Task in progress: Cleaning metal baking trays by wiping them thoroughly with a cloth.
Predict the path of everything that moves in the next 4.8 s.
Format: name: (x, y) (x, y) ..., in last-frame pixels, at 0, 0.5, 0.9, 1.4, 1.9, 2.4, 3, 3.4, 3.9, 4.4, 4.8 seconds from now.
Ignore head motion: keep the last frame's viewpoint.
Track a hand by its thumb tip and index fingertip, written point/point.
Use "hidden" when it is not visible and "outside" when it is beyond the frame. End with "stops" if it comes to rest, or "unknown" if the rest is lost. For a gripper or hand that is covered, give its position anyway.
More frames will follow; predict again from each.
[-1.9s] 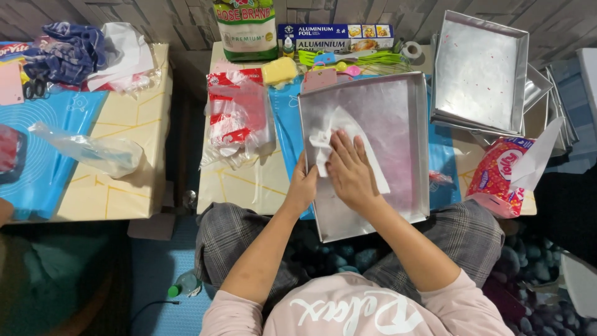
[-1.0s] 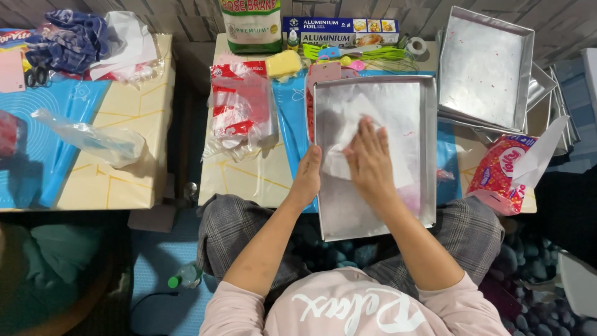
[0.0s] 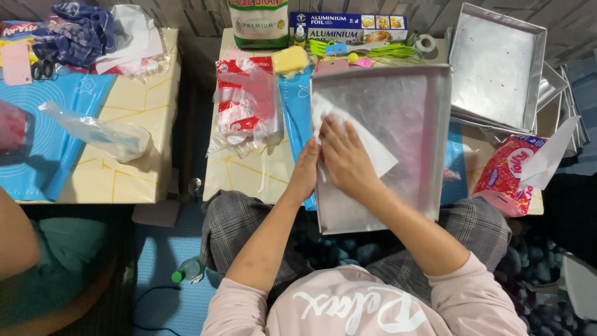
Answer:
metal baking tray: (380, 149) (359, 121) (367, 131) (364, 130) (363, 132) (361, 134) (347, 109) (340, 95) (361, 131) (366, 140) (353, 161)
white wiping cloth: (353, 140) (352, 181) (349, 153) (393, 133) (381, 140) (378, 125) (339, 196) (342, 196) (375, 153) (469, 167) (418, 171)
left hand: (313, 141)/(324, 133) (301, 133)/(307, 144) (308, 134)/(314, 146) (313, 136)/(313, 154) (313, 138)/(315, 154) (310, 137)/(313, 154) (289, 130)/(298, 141) (288, 130)/(297, 137) (307, 140)/(314, 143) (298, 137)/(299, 131) (295, 136)/(281, 121)
right hand: (323, 150)/(318, 133) (335, 191)/(325, 178) (338, 169)/(335, 151) (373, 130)/(400, 103) (369, 137)/(392, 112) (385, 124)/(396, 102) (328, 193)/(316, 182) (340, 193)/(334, 191) (382, 154)/(375, 146) (485, 150)/(500, 131) (399, 186)/(413, 147)

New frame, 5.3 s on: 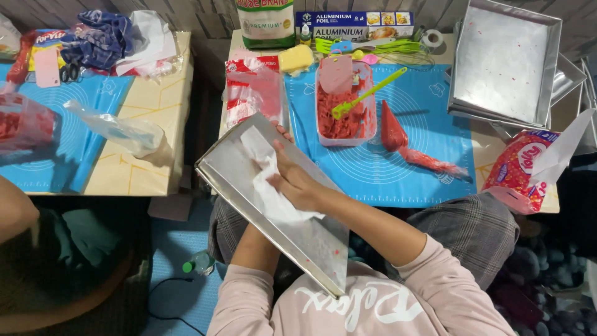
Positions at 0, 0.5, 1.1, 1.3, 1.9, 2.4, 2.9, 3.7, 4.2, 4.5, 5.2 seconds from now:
metal baking tray: (275, 203) (274, 199) (319, 112) (316, 111) (240, 84) (252, 80) (359, 120) (403, 157) (380, 146) (380, 146) (375, 144)
white wiping cloth: (272, 182) (276, 158) (420, 178) (416, 155) (369, 153) (354, 145) (393, 154) (456, 169) (427, 153) (427, 134) (406, 150)
plastic tub of red dough: (345, 103) (345, 103) (345, 103) (345, 103) (344, 102) (332, 116) (294, 71) (294, 71) (309, 106) stops
red piping bag: (409, 149) (409, 149) (409, 149) (409, 149) (409, 149) (409, 149) (477, 167) (482, 152) (487, 136) stops
left hand: (259, 119)/(251, 112) (243, 121)/(239, 117) (251, 121)/(248, 112) (245, 121)/(241, 116) (184, 131)/(177, 131) (191, 128)/(186, 126) (283, 123)/(277, 114) (358, 139)/(339, 126) (278, 117)/(276, 106) (318, 130)/(338, 127) (335, 174)/(329, 176)
right hand: (273, 176)/(267, 152) (282, 168)/(271, 154) (414, 151)/(407, 156) (428, 123)/(414, 138) (369, 126)/(365, 134) (345, 131)/(354, 121) (428, 131)/(425, 136) (448, 138)/(451, 143) (417, 127)/(422, 137) (434, 125)/(443, 115) (400, 157)/(403, 141)

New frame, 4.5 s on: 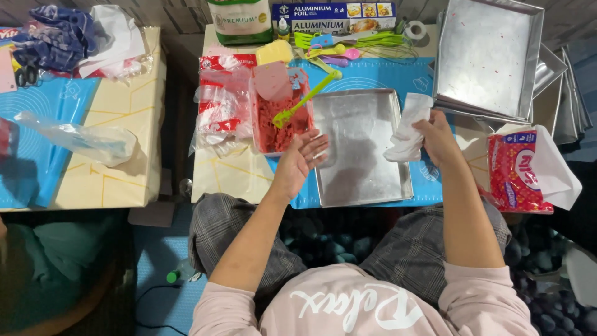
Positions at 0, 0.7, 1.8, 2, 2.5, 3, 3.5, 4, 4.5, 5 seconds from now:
white wiping cloth: (409, 129) (390, 145) (319, 174) (320, 172) (323, 155) (439, 46) (421, 147) (387, 130) (418, 111) (395, 123)
metal baking tray: (489, 59) (489, 59) (488, 59) (485, 57) (494, 58) (450, 68) (406, 135) (372, 136) (375, 153) (366, 154)
left hand: (295, 134)/(316, 130) (318, 176)/(313, 178) (311, 166)/(315, 168) (306, 160)/(315, 164) (309, 148)/(325, 149) (428, 101)/(444, 69) (374, 94)/(354, 56) (323, 126)/(325, 129) (316, 150)/(329, 154) (313, 148)/(326, 151)
right hand: (413, 122)/(423, 112) (382, 155)/(385, 138) (511, 110)/(519, 104) (500, 107)/(492, 116) (493, 104)/(491, 104) (482, 126)/(474, 130) (477, 167)/(469, 161) (366, 144)/(401, 103) (404, 109)/(417, 91) (379, 125)/(395, 105)

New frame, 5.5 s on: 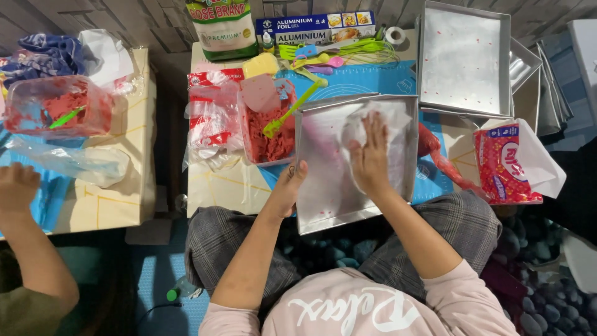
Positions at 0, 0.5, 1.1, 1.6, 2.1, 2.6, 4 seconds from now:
white wiping cloth: (375, 133) (367, 154) (351, 162) (361, 148) (362, 150) (377, 148) (338, 186)
metal baking tray: (356, 163) (360, 178) (360, 168) (359, 177) (360, 176) (359, 155) (337, 130)
left hand: (302, 158)/(315, 167) (311, 172)/(315, 160) (299, 166)/(311, 156) (304, 171)/(318, 164) (313, 173)/(322, 170) (295, 157)/(299, 163) (289, 156)/(289, 151)
right hand: (352, 144)/(363, 116) (358, 158)/(358, 141) (339, 175)/(341, 151) (349, 154)/(357, 132) (353, 156)/(361, 132) (357, 168)/(366, 150) (340, 187)/(337, 193)

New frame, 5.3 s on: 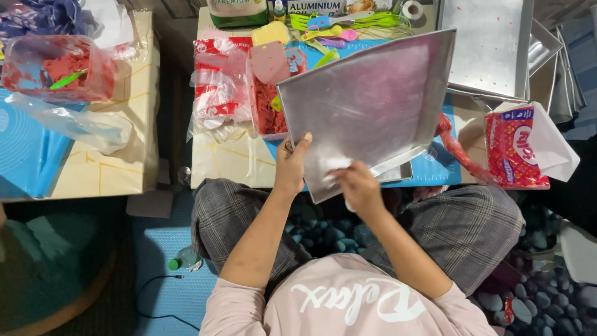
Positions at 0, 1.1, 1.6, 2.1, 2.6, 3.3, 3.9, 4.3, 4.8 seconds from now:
white wiping cloth: (338, 171) (351, 133) (434, 109) (419, 90) (352, 125) (369, 120) (327, 169) (347, 151) (398, 106)
metal baking tray: (366, 112) (371, 126) (368, 134) (374, 152) (369, 138) (365, 133) (352, 114) (347, 113) (361, 124)
left hand: (309, 136)/(309, 138) (316, 141)/(315, 143) (312, 146)/(307, 155) (322, 143)/(317, 107) (309, 136)/(311, 122) (318, 140)/(315, 129) (305, 132)/(303, 128) (302, 131)/(299, 127) (314, 140)/(312, 135)
right hand: (338, 174)/(335, 174) (354, 152)/(347, 131) (436, 118)/(442, 99) (437, 98)/(421, 81) (349, 137)/(344, 118) (366, 137)/(361, 119) (322, 176)/(318, 174) (345, 164)/(341, 162) (384, 122)/(386, 114)

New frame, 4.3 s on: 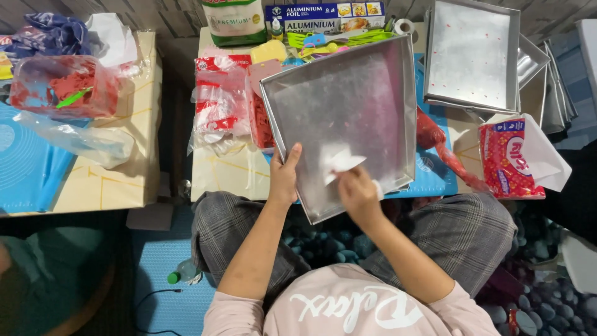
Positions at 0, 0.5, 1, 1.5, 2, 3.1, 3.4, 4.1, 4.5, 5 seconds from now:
white wiping cloth: (343, 164) (391, 121) (349, 137) (385, 123) (425, 97) (339, 133) (345, 126) (374, 121) (408, 113) (410, 110)
metal baking tray: (342, 127) (356, 138) (362, 142) (367, 147) (373, 159) (371, 178) (372, 178) (370, 180) (363, 174) (357, 173)
left hand: (299, 145)/(296, 141) (310, 153)/(309, 149) (314, 153)/(314, 151) (319, 156)/(318, 153) (312, 155)/(314, 141) (320, 158)/(321, 142) (317, 159)/(317, 145) (324, 160)/(324, 142) (315, 158)/(313, 138) (310, 157)/(308, 139)
right hand: (341, 177)/(338, 175) (378, 136)/(379, 129) (345, 149)/(340, 144) (379, 138)/(375, 131) (416, 106)/(414, 105) (340, 140)/(336, 143) (341, 136)/(339, 130) (360, 138)/(358, 134) (392, 135)/(390, 126) (393, 131)/(395, 124)

